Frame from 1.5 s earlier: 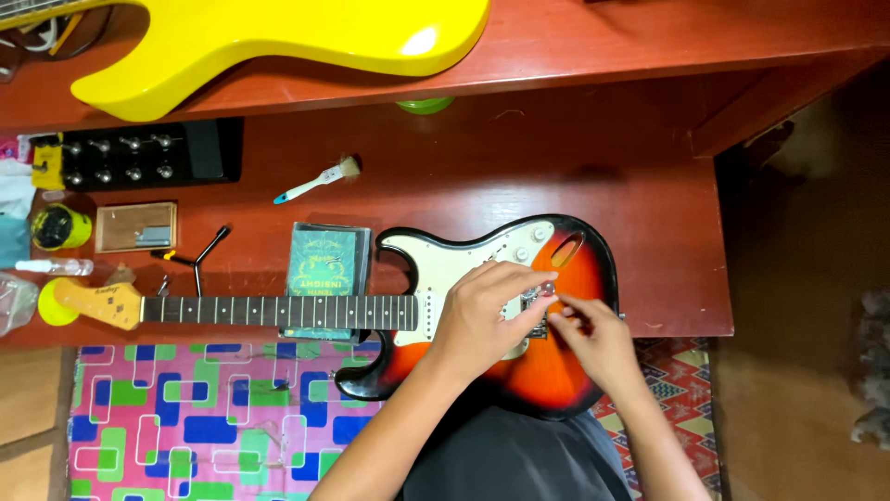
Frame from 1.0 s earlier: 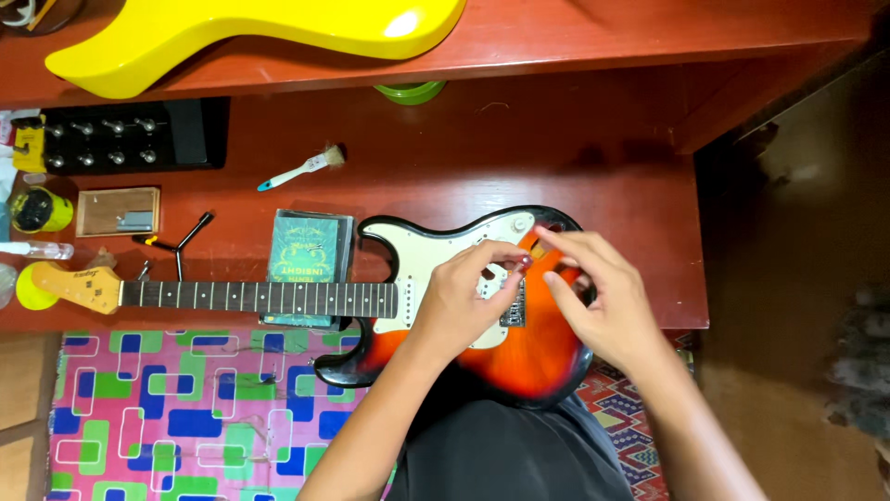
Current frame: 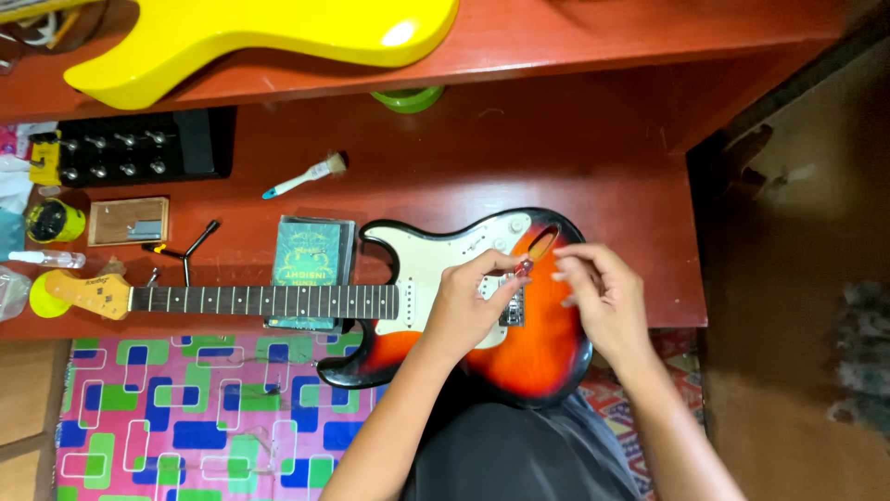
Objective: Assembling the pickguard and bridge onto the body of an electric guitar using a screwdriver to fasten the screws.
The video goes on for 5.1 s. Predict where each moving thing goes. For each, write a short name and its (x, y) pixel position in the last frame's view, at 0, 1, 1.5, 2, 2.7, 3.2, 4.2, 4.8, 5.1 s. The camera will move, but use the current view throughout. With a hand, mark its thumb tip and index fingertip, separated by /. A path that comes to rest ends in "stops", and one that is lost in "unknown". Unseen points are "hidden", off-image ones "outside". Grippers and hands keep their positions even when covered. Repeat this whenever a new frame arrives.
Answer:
red-handled screwdriver: (524, 266) (527, 252) (524, 260) (518, 259) (508, 260) (508, 265) (519, 268) (507, 259) (511, 262)
left hand: (518, 280)/(527, 260) (527, 265)/(533, 252) (536, 279)/(542, 271) (521, 274)/(534, 274) (516, 278)/(522, 264) (511, 272)/(514, 269) (516, 284)/(533, 280) (508, 276)/(514, 270) (509, 273)/(520, 268)
right hand: (565, 261)/(555, 248) (526, 254)/(552, 256) (535, 271)/(549, 262) (525, 274)/(538, 255) (518, 262)/(533, 258) (509, 251)/(535, 261) (542, 275)/(538, 272) (504, 262)/(523, 262) (534, 277)/(529, 271)

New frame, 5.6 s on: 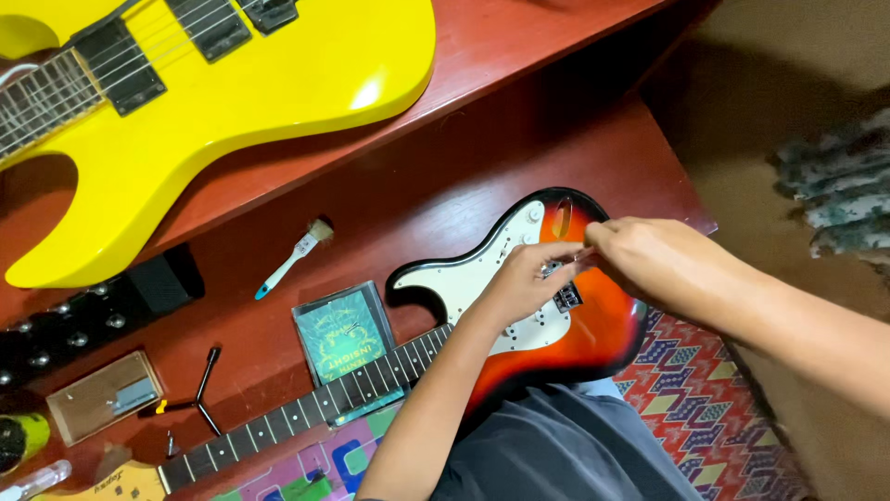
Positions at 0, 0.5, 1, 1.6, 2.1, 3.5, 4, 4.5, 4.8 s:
red-handled screwdriver: (578, 256) (575, 260) (571, 251) (579, 252) (580, 249) hidden (580, 290) (644, 289) (678, 301)
small metal screw: hidden hidden hidden hidden hidden hidden hidden (322, 324) (483, 323)
left hand: (579, 268)/(596, 250) (585, 274)/(587, 248) (586, 263)/(583, 246) (582, 265)/(588, 251) (582, 266)/(596, 252) (362, 323)/(358, 322) (353, 325)/(350, 322) (327, 325)/(327, 324) (479, 318)/(471, 315)
right hand: (607, 262)/(613, 257) (593, 262)/(598, 246) (594, 238)/(590, 237) (594, 246)/(604, 243) (594, 256)/(601, 241) unknown

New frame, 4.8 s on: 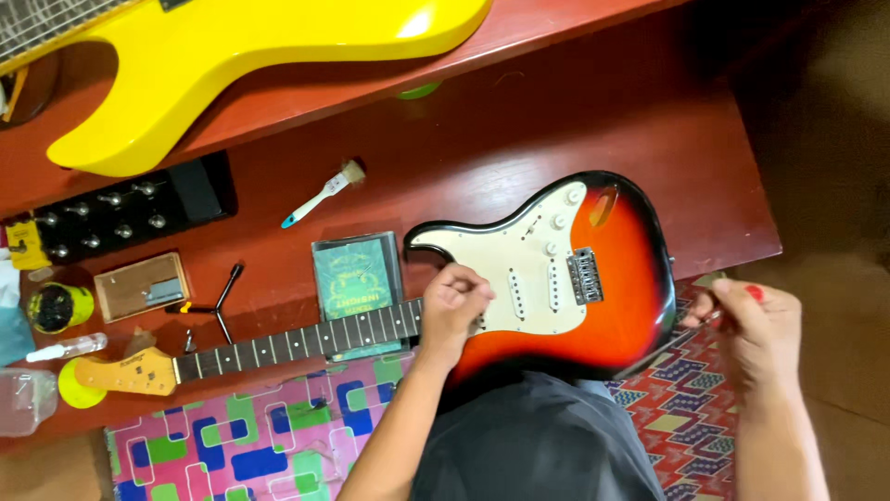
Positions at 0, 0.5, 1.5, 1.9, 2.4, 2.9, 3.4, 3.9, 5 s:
red-handled screwdriver: (709, 317) (635, 302) (662, 270) (653, 278) (634, 273) (635, 272) (636, 276) (634, 286) (615, 275)
small metal screw: (491, 295) (582, 282) (582, 289) (583, 289) (589, 284) hidden hidden hidden hidden
left hand: (488, 289)/(481, 284) (573, 292)/(584, 287) (576, 297)/(580, 292) (576, 298)/(580, 292) (573, 293)/(589, 286) (659, 284)/(661, 263) (650, 286)/(647, 263) (646, 301)/(648, 284) (620, 297)/(621, 264)
right hand: (711, 284)/(705, 307) (618, 272)/(616, 280) (676, 255)/(662, 260) (657, 268)/(648, 269) (647, 290)/(648, 278) (641, 287)/(630, 280) (648, 294)/(641, 257) (642, 298)/(657, 281) (634, 285)/(647, 275)

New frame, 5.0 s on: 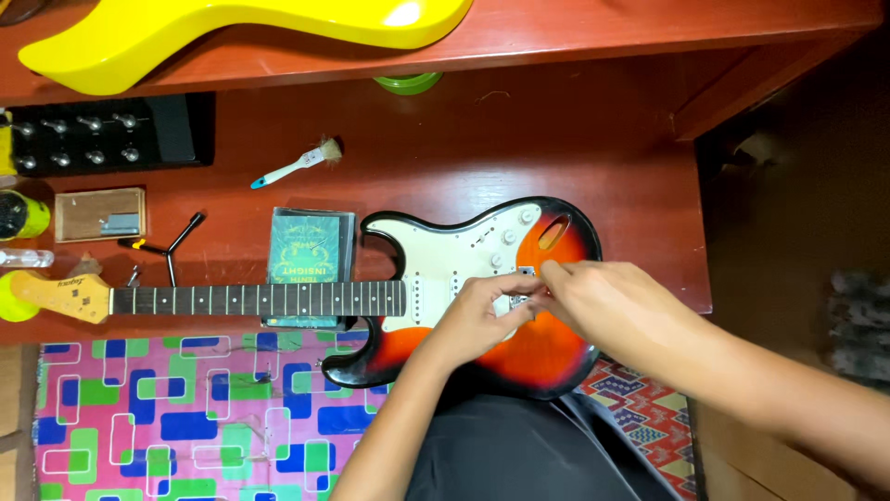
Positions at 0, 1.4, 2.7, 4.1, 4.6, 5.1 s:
left hand: (538, 314)/(546, 285) (539, 307)/(544, 291) (543, 303)/(556, 295) (548, 303)/(556, 296) (545, 290)/(551, 280) (550, 298)/(557, 284)
right hand: (550, 304)/(563, 297) (553, 290)/(560, 294) (555, 293)/(576, 295) (559, 292)/(573, 294) (545, 275)/(572, 279) (550, 288)/(574, 281)

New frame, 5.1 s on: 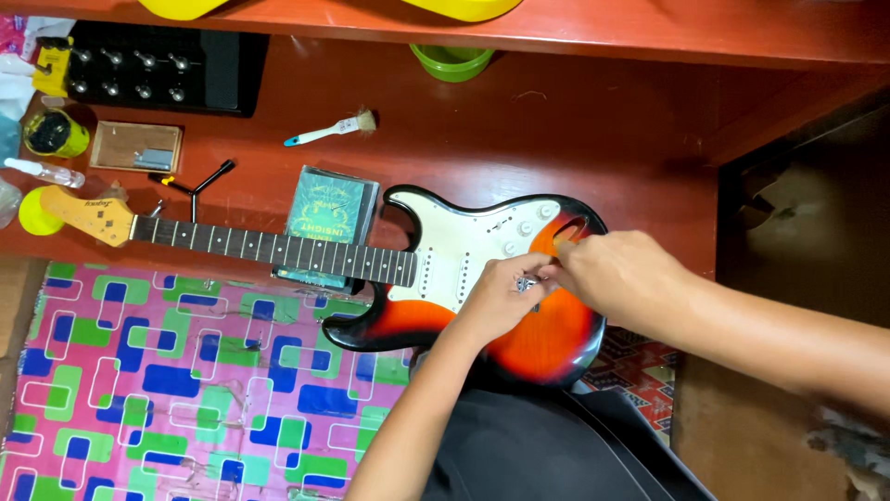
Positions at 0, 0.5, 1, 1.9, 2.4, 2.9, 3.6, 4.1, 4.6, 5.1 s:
red-handled screwdriver: (548, 270) (557, 269) (556, 272) (558, 293) (567, 305) (662, 259) (559, 308) (597, 280) (587, 278) (584, 279)
small metal screw: hidden hidden hidden hidden hidden (391, 226) (527, 269) (526, 273) stops
left hand: (556, 285)/(565, 274) (555, 282)/(571, 272) (559, 286)/(571, 271) (526, 280)/(547, 276) (337, 215)/(337, 203) (387, 234)/(389, 229) (520, 278)/(525, 280) stops
right hand: (558, 276)/(582, 274) (582, 275)/(590, 277) (580, 272)/(590, 276) (555, 310)/(558, 293) (578, 292)/(591, 329) (727, 226)/(686, 264) (540, 299)/(536, 292) (606, 264)/(582, 269) (608, 266)/(587, 273) (600, 272)/(583, 275)

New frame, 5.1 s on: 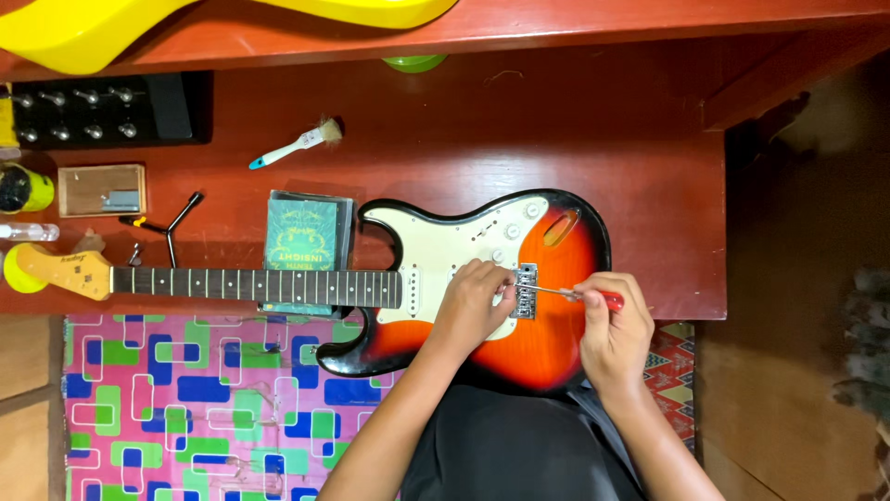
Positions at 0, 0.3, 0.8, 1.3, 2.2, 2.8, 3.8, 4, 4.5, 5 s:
red-handled screwdriver: (576, 294) (573, 292) (568, 290) (562, 283) (556, 276) (544, 281) (537, 266) (542, 268) (532, 267) (530, 274)
left hand: (508, 288)/(512, 284) (507, 289)/(512, 285) (508, 288)/(514, 283) (523, 274)/(537, 254) (570, 292)/(576, 262) (531, 294)/(550, 276) (537, 281)/(552, 272) (538, 283)/(546, 277) (531, 280)/(545, 279) (536, 278)/(548, 285)
right hand: (592, 288)/(576, 287) (591, 287)/(574, 285) (562, 285)/(564, 283) (558, 293)/(559, 279) (554, 288)/(560, 284) (556, 295)/(562, 284) (554, 276)/(576, 275) (532, 280)/(583, 273) (525, 289)/(561, 267) (545, 283)/(557, 269)

